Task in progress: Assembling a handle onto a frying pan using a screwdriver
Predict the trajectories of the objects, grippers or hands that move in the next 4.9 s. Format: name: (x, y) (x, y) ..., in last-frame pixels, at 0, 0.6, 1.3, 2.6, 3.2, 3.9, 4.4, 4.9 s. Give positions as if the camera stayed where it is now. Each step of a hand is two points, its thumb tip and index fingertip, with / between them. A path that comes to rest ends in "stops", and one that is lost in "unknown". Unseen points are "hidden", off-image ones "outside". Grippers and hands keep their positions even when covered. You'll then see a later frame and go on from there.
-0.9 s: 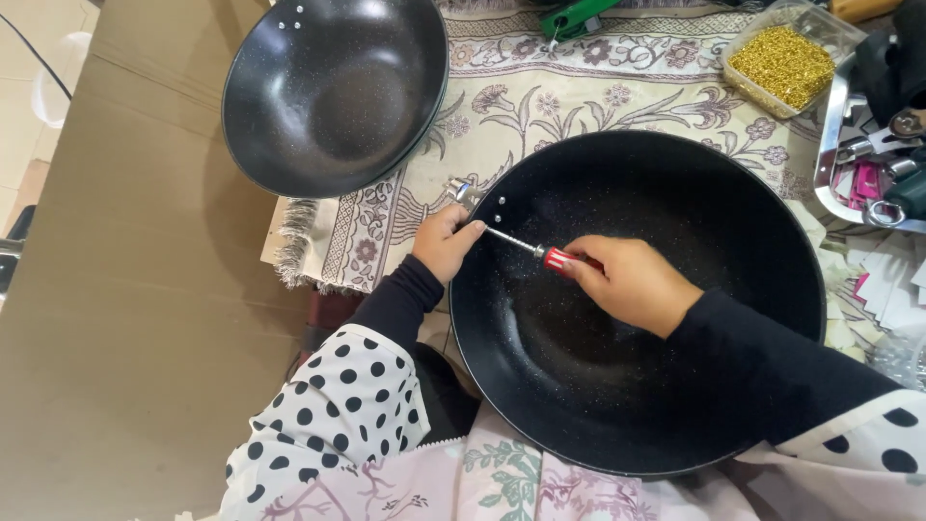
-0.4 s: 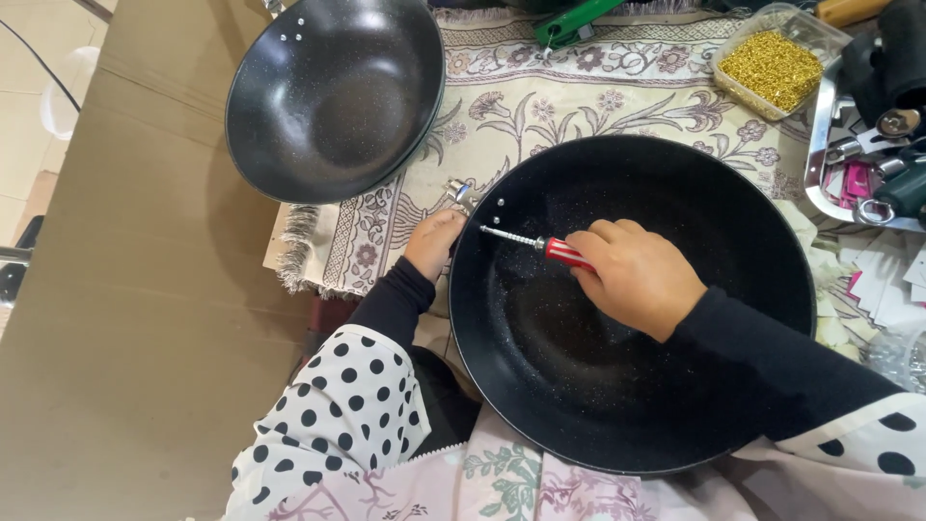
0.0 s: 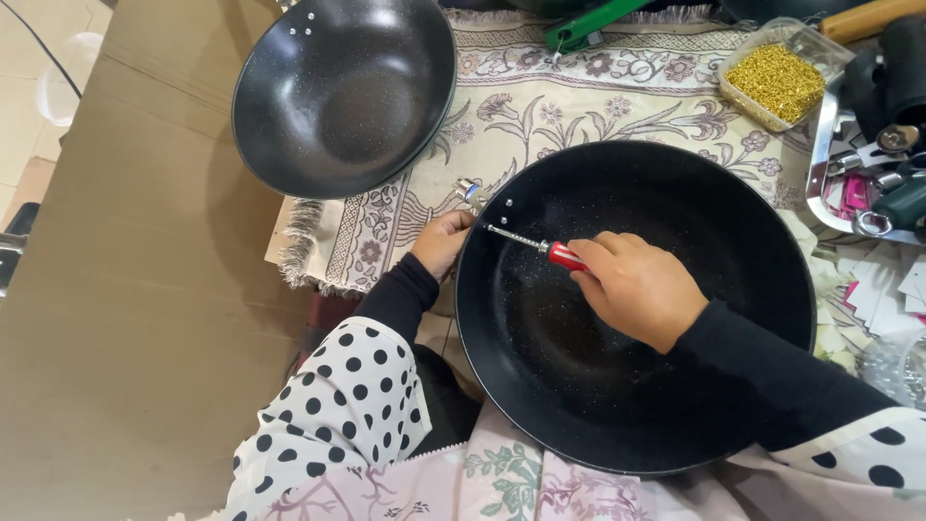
left hand: (488, 227)/(483, 227) (490, 221)/(489, 221) (494, 215)/(493, 208) stops

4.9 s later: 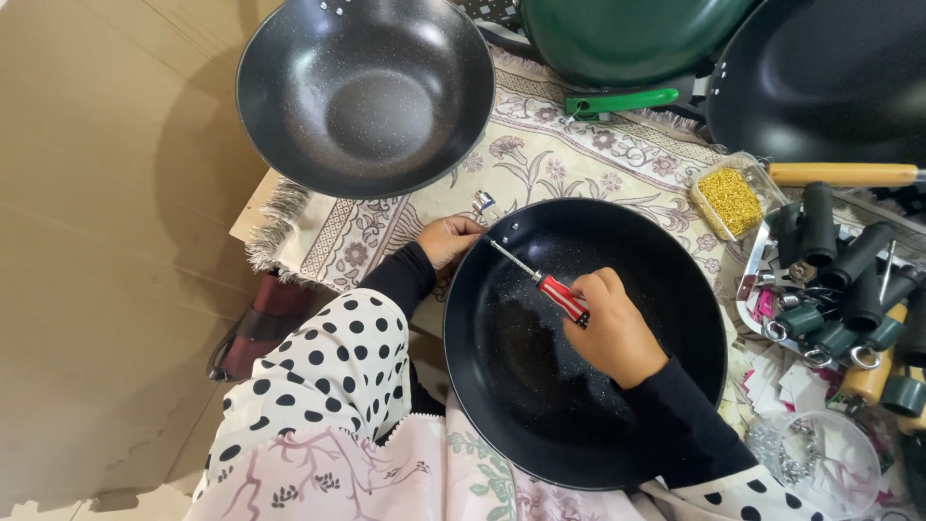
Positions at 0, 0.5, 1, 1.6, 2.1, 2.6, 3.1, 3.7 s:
red-handled screwdriver: (544, 284) (544, 283) (545, 282) (546, 281) (549, 281) (670, 257) (801, 282) (770, 278)
left hand: (485, 235)/(485, 228) (486, 236)/(484, 228) (483, 241)/(483, 229) (485, 239)/(485, 226) (484, 234)/(483, 226) (482, 236)/(482, 228) (453, 232)/(458, 230) (492, 237)/(498, 238)
right hand: (571, 322)/(575, 293) (567, 301)/(567, 285) (561, 312)/(570, 287) (560, 309)/(567, 282) (563, 310)/(570, 283) (679, 289)/(696, 266) (803, 310)/(823, 292) (727, 310)/(740, 296)

